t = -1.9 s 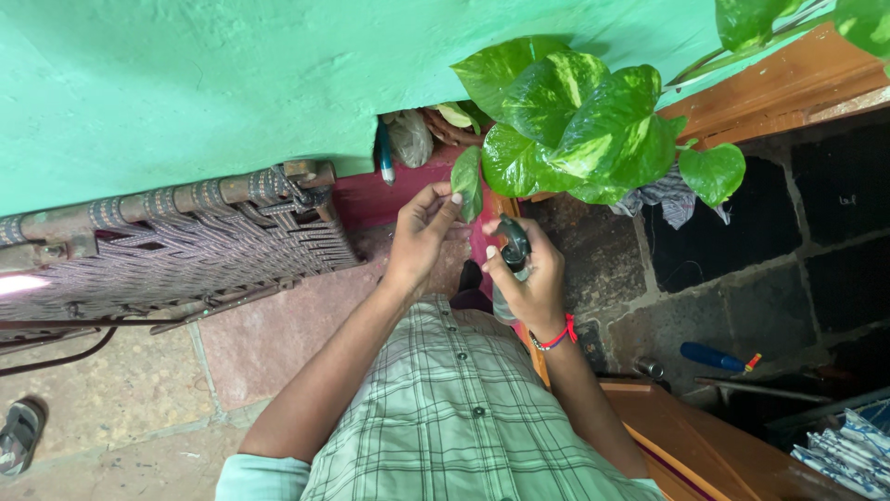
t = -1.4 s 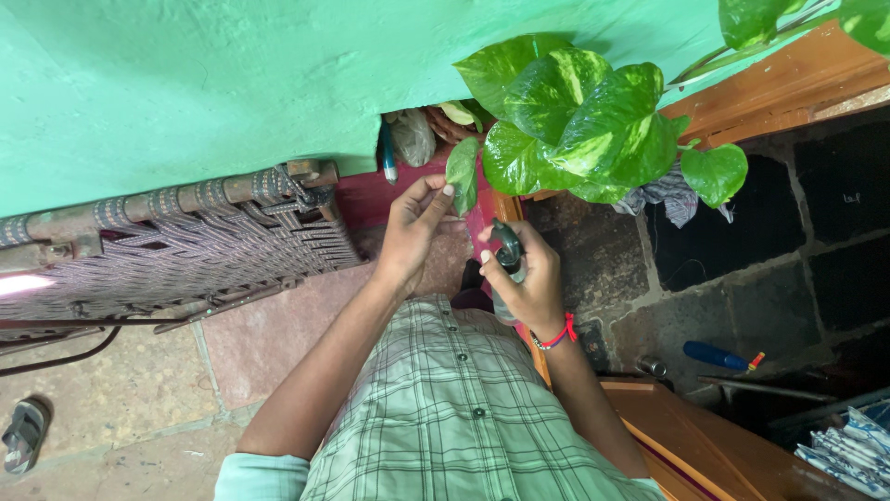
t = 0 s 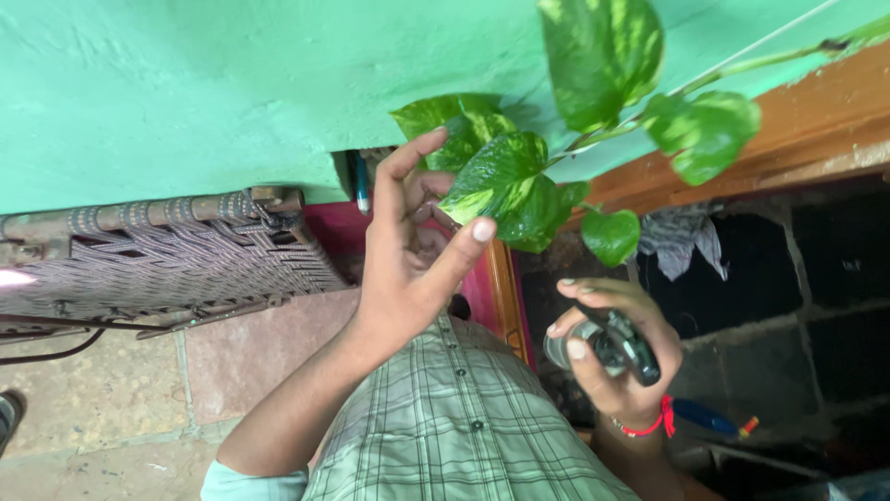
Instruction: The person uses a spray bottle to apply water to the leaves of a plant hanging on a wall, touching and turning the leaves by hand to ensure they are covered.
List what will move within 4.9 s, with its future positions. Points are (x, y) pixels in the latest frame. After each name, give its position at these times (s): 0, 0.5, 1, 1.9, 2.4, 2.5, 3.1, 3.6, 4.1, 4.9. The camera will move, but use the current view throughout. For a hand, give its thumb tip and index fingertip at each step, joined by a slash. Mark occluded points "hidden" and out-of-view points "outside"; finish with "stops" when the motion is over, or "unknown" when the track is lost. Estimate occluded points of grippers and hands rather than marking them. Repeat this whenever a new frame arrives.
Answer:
clear spray bottle with black trigger head: (605, 347) (584, 326) (583, 334) (556, 345) (569, 332) (569, 328) (580, 328) (562, 321) (557, 333) (552, 332)
variegated pothos plant: (535, 174) (534, 165) (524, 172) (517, 170) (518, 172) (520, 170) (517, 167) (522, 167) (519, 165) (516, 162)
left hand: (487, 228)/(427, 139) (472, 257)/(446, 199) (476, 273)/(441, 208) (468, 284)/(444, 218) (462, 281)/(472, 242) (464, 285)/(474, 243) (458, 250)/(445, 225) (438, 244)/(442, 210) (435, 250)/(441, 214) (425, 258)/(434, 213)
right hand: (576, 337)/(589, 293) (550, 320)/(560, 282) (548, 326)/(551, 294) (519, 340)/(519, 305) (530, 330)/(535, 292) (538, 327)/(546, 282) (540, 322)/(552, 277) (523, 318)/(530, 292) (516, 324)/(520, 293) (515, 328)/(515, 296)

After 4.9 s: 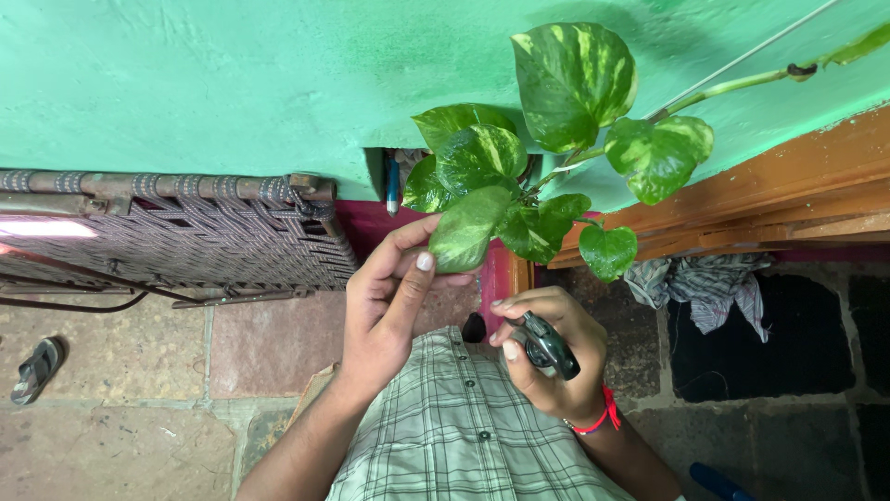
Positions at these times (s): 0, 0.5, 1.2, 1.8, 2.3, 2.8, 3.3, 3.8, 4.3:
clear spray bottle with black trigger head: (541, 348) (538, 355) (549, 354) (627, 370) (640, 372) (617, 356) (601, 348) (571, 336) (562, 328)
left hand: (426, 257)/(442, 217) (426, 257)/(438, 216) (418, 255)/(428, 217) (509, 311)/(509, 297) (587, 269)/(602, 261) (565, 287)/(572, 283) (504, 279)/(501, 290) (516, 257)/(525, 248) (508, 265)/(508, 249)
right hand: (505, 339)/(509, 308) (505, 350)/(508, 318) (516, 348)/(528, 307) (602, 362)/(619, 319) (614, 359)/(631, 319) (593, 344)/(607, 317) (569, 338)/(583, 311) (544, 332)/(551, 304) (535, 323)/(541, 307)

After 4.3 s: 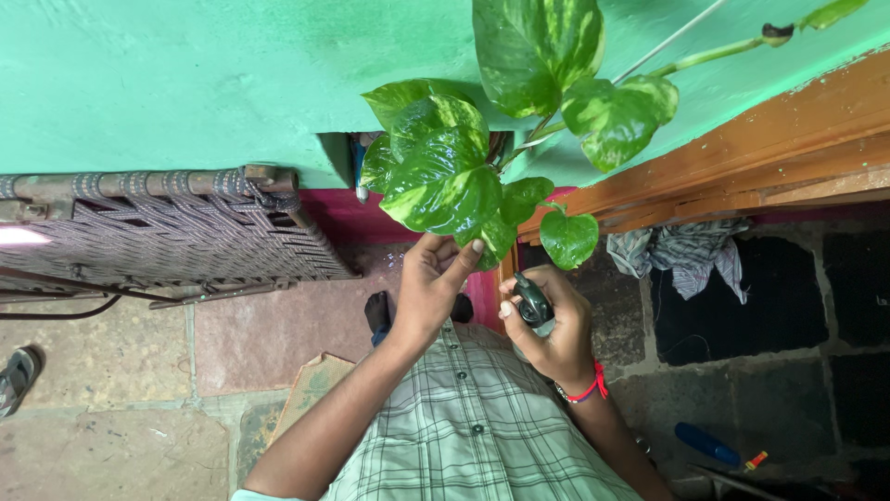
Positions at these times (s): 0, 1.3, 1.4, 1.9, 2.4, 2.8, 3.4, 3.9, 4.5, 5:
clear spray bottle with black trigger head: (534, 306) (539, 302) (539, 303) (539, 305) (529, 304) (502, 303) (479, 294) (455, 286) (441, 304) (445, 313)
variegated pothos plant: (495, 159) (495, 159) (494, 159) (497, 160) (502, 163) (502, 163) (502, 163) (489, 170) (469, 176) (470, 163)
left hand: (478, 245)/(477, 228) (477, 249)/(467, 221) (481, 247)/(479, 223) (479, 242)/(486, 230) (423, 239)/(419, 228) (371, 256)/(374, 241) (400, 223)/(385, 188) (410, 228)/(415, 218) (395, 235)/(406, 222) (391, 239)/(406, 228)
right hand: (506, 303)/(512, 286) (511, 299)/(518, 274) (512, 300)/(518, 275) (512, 302)/(519, 277) (503, 301)/(509, 279) (480, 305)/(490, 282) (455, 297)/(462, 268) (434, 280)/(442, 253) (424, 287)/(435, 275) (424, 292)/(438, 282)

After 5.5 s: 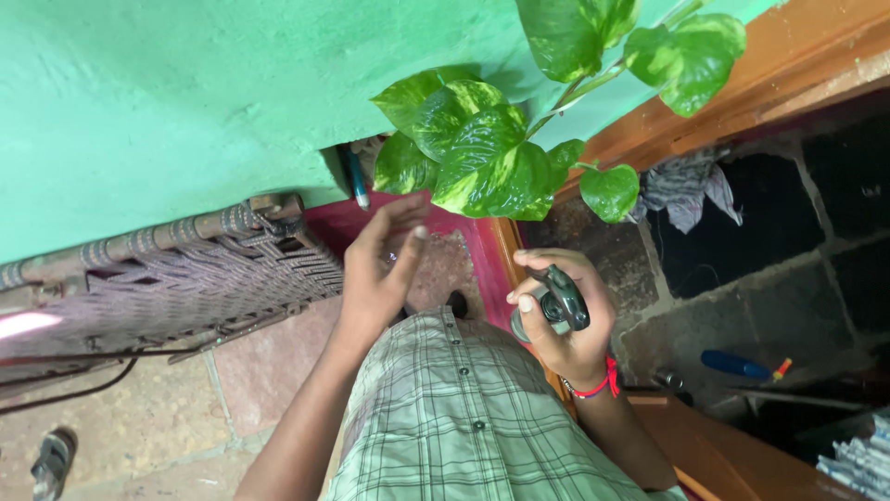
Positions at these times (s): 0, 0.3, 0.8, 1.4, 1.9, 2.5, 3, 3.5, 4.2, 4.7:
clear spray bottle with black trigger head: (552, 305) (575, 304) (624, 308) (652, 302) (658, 293) (669, 289) (636, 293) (591, 303) (610, 327) (698, 325)
variegated pothos plant: (526, 139) (526, 139) (526, 139) (547, 124) (544, 122) (536, 122) (540, 121) (536, 124) (547, 131) (580, 124)
left hand: (422, 231)/(417, 198) (459, 207)/(456, 170) (536, 233)/(525, 239) (570, 196)/(551, 165) (558, 199)/(549, 221) (506, 242)/(516, 236) (460, 198)/(443, 156) (457, 214)/(447, 187) (471, 222)/(457, 190) (522, 228)/(505, 204)
right hand: (522, 294)/(537, 266) (544, 294)/(557, 263) (596, 292)/(608, 270) (617, 292)/(631, 258) (623, 276)/(632, 255) (638, 283)/(651, 240) (597, 290)/(608, 243) (568, 303)/(567, 256) (586, 322)/(592, 282) (672, 327)/(672, 284)

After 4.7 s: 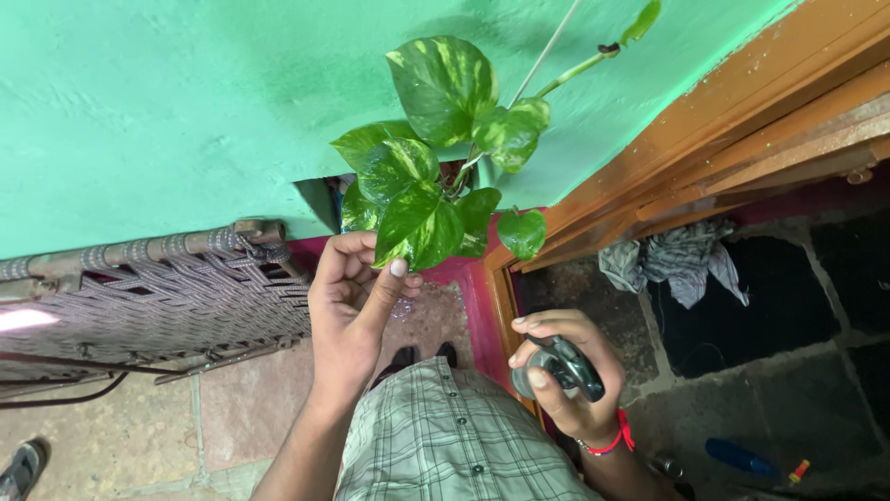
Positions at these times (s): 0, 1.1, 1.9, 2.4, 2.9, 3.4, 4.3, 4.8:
clear spray bottle with black trigger head: (556, 369) (529, 341) (440, 360) (437, 375) (592, 347) (646, 299) (609, 247) (607, 265)
variegated pothos plant: (453, 181) (442, 170) (430, 199) (428, 193) (444, 147) (490, 115) (464, 147) (462, 147)
left hand: (396, 265)/(386, 244) (394, 266)/(377, 218) (362, 282)/(368, 224) (353, 271)/(356, 208) (341, 206)/(329, 168) (493, 145)/(522, 65) (427, 153)/(450, 103) (422, 155)/(452, 110)
right hand: (533, 369)/(538, 329) (500, 340)/(503, 304) (414, 352)/(437, 318) (410, 364)/(433, 326) (570, 352)/(591, 292) (605, 297)/(618, 237) (587, 247)/(562, 210) (578, 267)/(568, 221)

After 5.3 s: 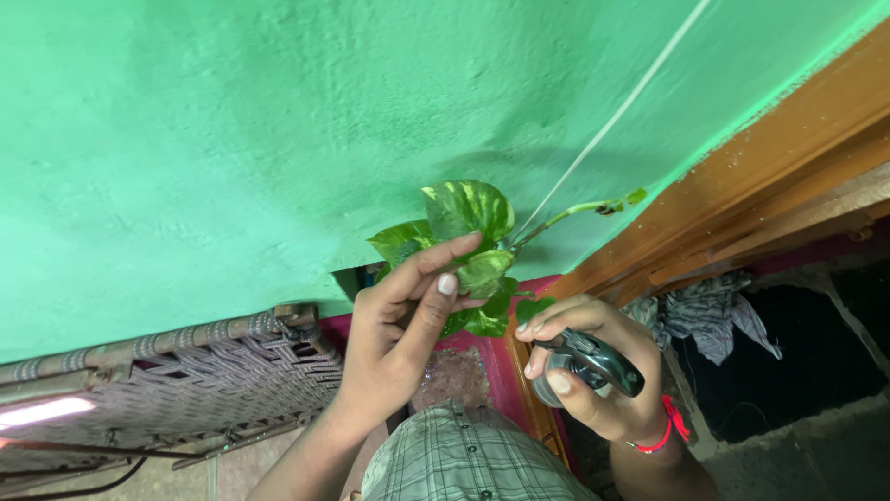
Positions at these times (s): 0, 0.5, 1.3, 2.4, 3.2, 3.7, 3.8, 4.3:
clear spray bottle with black trigger head: (585, 367) (574, 370) (697, 475) (512, 405) (491, 419) (496, 420) (497, 423) (520, 425)
variegated pothos plant: (476, 264) (473, 266) (677, 309) (459, 283) (444, 287) (439, 286) stops
left hand: (449, 281)/(473, 241) (450, 290)/(469, 243) (636, 348)/(653, 322) (430, 334)/(416, 283) (412, 364)/(397, 300) (409, 374)/(400, 314) (400, 369)/(390, 315) (386, 380)/(373, 368)
right hand: (552, 371)/(547, 330) (547, 380)/(542, 331) (679, 458)/(686, 398) (485, 396)/(494, 361) (472, 422)/(476, 371) (474, 427)/(478, 382) (473, 425)/(478, 383) (501, 420)/(507, 383)

